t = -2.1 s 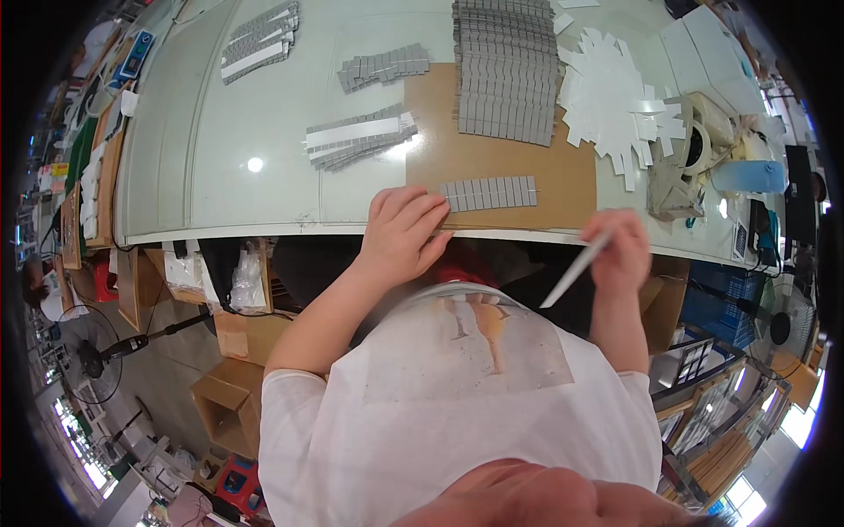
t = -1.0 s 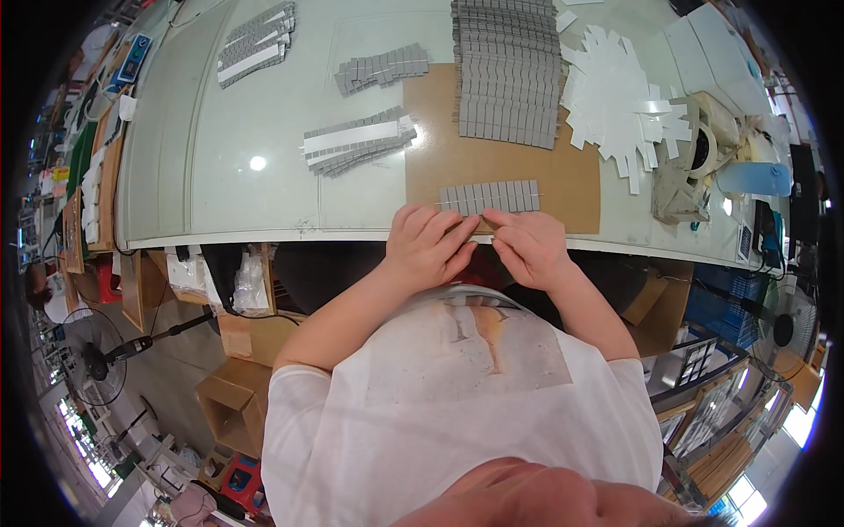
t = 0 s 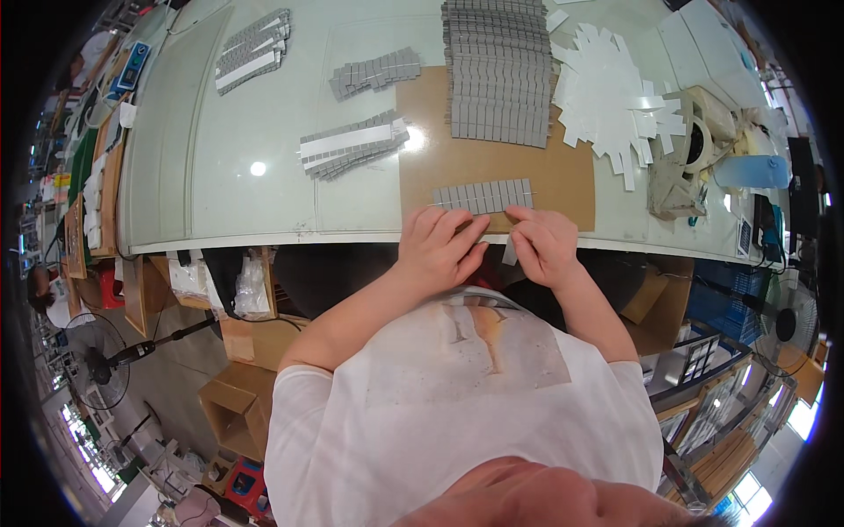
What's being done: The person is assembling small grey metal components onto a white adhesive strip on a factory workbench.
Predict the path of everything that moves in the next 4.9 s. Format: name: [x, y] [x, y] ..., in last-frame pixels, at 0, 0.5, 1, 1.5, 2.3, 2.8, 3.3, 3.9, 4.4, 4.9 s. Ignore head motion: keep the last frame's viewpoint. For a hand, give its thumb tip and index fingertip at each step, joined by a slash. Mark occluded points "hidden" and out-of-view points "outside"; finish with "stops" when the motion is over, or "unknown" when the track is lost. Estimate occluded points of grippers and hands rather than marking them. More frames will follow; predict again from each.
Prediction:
left hand: [478, 246]/[485, 222] [489, 243]/[493, 215] [492, 248]/[504, 214] [486, 251]/[493, 219] [490, 248]/[495, 218] [466, 256]/[472, 230] [497, 249]/[504, 219] [490, 251]/[498, 223] [451, 247]/[459, 225] [483, 248]/[488, 218]
right hand: [515, 234]/[519, 231] [511, 234]/[516, 230] [518, 232]/[521, 229] [516, 237]/[521, 236] [510, 238]/[516, 235] [529, 240]/[534, 239] [522, 235]/[526, 235] [525, 235]/[530, 236] [523, 235]/[525, 232] [509, 237]/[514, 236]

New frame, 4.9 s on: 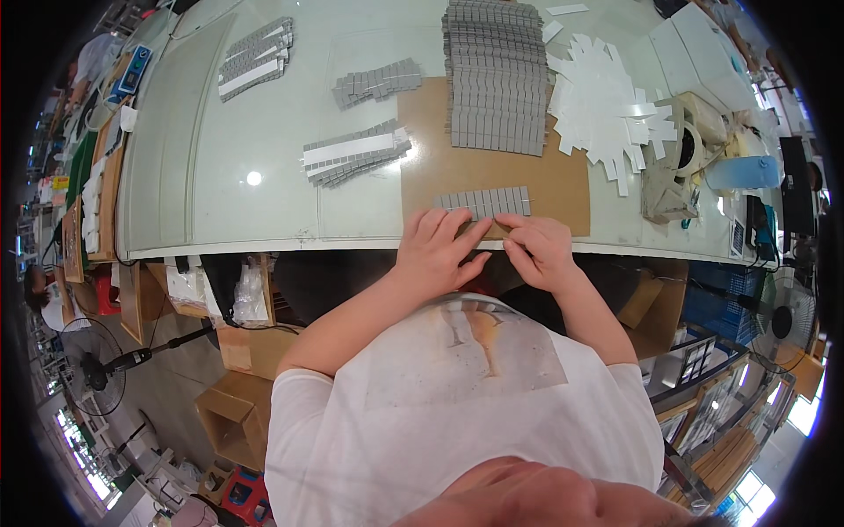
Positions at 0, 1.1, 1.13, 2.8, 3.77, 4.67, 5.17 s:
white adhesive strip: hidden [514, 243] [510, 240] [479, 207] stops
left hand: [482, 254]/[487, 224] [438, 252]/[445, 235] [440, 252]/[448, 236] [444, 248]/[450, 230] [444, 246]/[451, 229] [424, 244]/[431, 227] [409, 240]/[413, 220]
right hand: [507, 242]/[512, 241] [543, 217]/[546, 204] [544, 212]/[546, 195] [524, 198]/[525, 191] [523, 194]/[524, 188] [680, 200]/[692, 203] [679, 185]/[677, 179]

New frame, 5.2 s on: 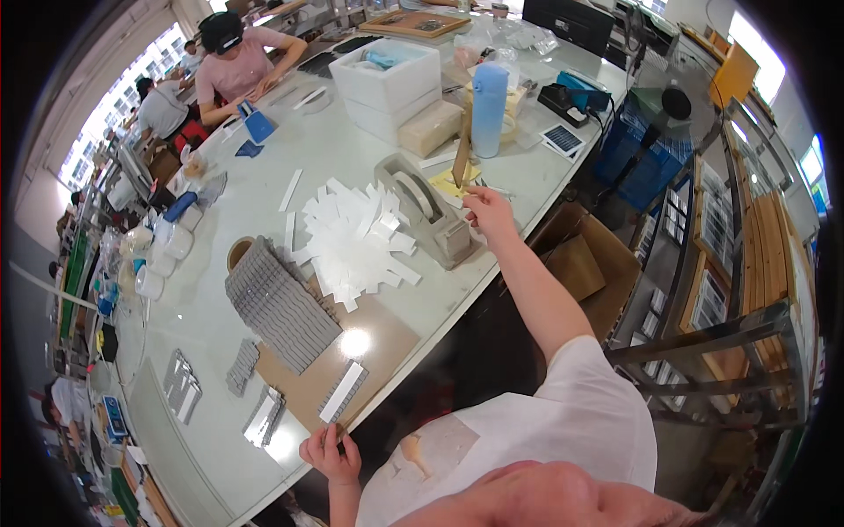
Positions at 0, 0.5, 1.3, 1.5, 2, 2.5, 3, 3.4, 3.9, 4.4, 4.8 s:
left hand: [344, 438]/[332, 427] [336, 439]/[325, 429] [333, 439]/[318, 428] [335, 440]/[320, 429] [340, 436]/[325, 426] [351, 439]/[338, 430] [382, 438]/[364, 427] [372, 435]/[372, 433] [356, 402]/[359, 402] stops
right hand: [463, 200]/[462, 194] [448, 199]/[442, 179] [439, 200]/[435, 181] [439, 201]/[436, 182] [440, 204]/[444, 211] [489, 241]/[489, 245] [431, 390]/[438, 382] [387, 414]/[379, 407] [369, 397]/[364, 375] [381, 382]/[376, 376] [377, 377]/[375, 372]

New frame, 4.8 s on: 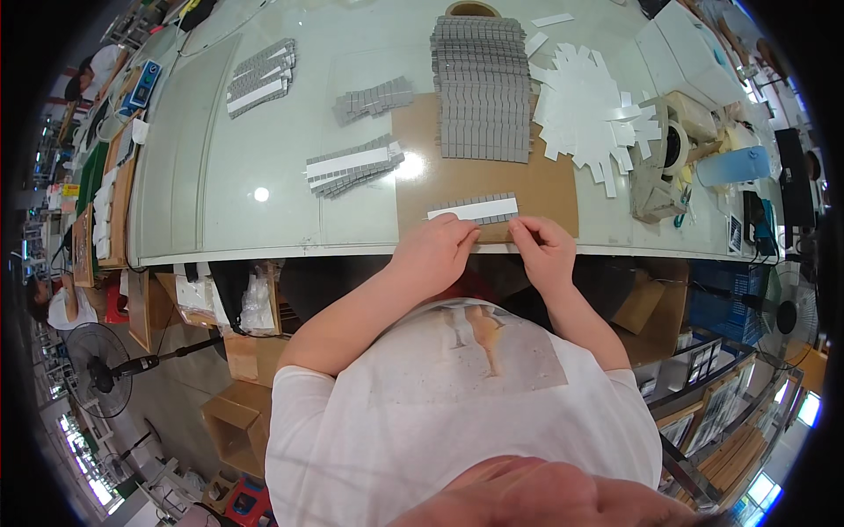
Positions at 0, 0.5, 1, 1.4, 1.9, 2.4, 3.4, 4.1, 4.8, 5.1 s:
grey segmented metal strip: [473, 209] [477, 209] [476, 209] [476, 210] [476, 211] [470, 212] [415, 243] [353, 163] stops
white adhesive strip: [473, 209] [479, 209] [478, 209] [478, 210] [476, 211] [470, 212] [415, 243] [353, 162] stops
white adhesive strip: hidden hidden hidden hidden hidden hidden hidden hidden [600, 171] [598, 202]
left hand: [475, 238]/[474, 234] [476, 225]/[468, 217] [472, 220]/[456, 216] [470, 220]/[455, 217] [450, 224]/[432, 221] [430, 263]/[431, 228] [386, 258]/[398, 263] [360, 193]/[349, 200] [476, 247]/[479, 203] [481, 249]/[478, 200]
right hand: [510, 227]/[510, 221] [507, 216]/[512, 215] [504, 215]/[512, 220] [497, 240]/[505, 214] [507, 242]/[514, 215] [482, 249]/[490, 216] [478, 240]/[477, 217] [533, 157]/[532, 154] [584, 221]/[606, 194] [585, 253]/[601, 229]

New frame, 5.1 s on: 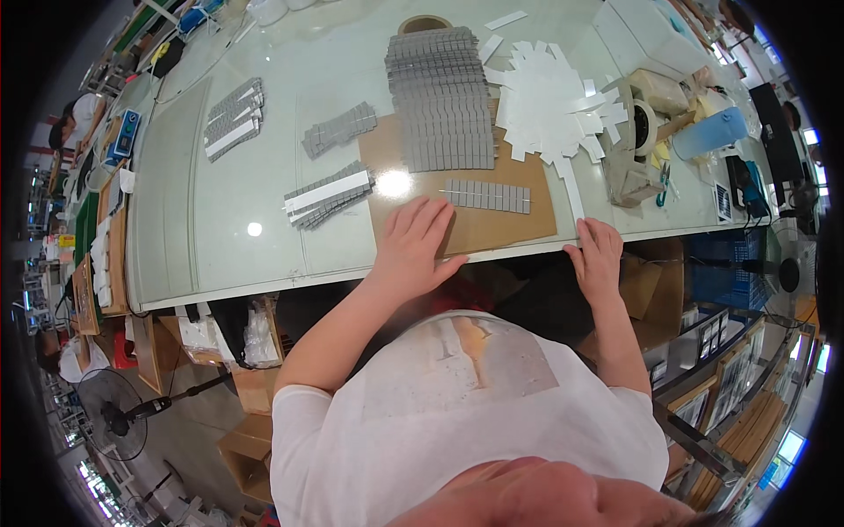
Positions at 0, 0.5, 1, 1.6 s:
grey segmented metal strip: [489, 196] [489, 196] [465, 214] [464, 214]
white adhesive strip: [574, 195] [577, 210] [478, 261] [471, 256]
left hand: [460, 260]/[450, 212] [439, 277]/[430, 236] [466, 268]/[464, 234] [467, 264]/[461, 233]
right hand: [568, 248]/[581, 222] [617, 231]/[613, 222] [494, 247]/[486, 240] [485, 248]/[480, 243]

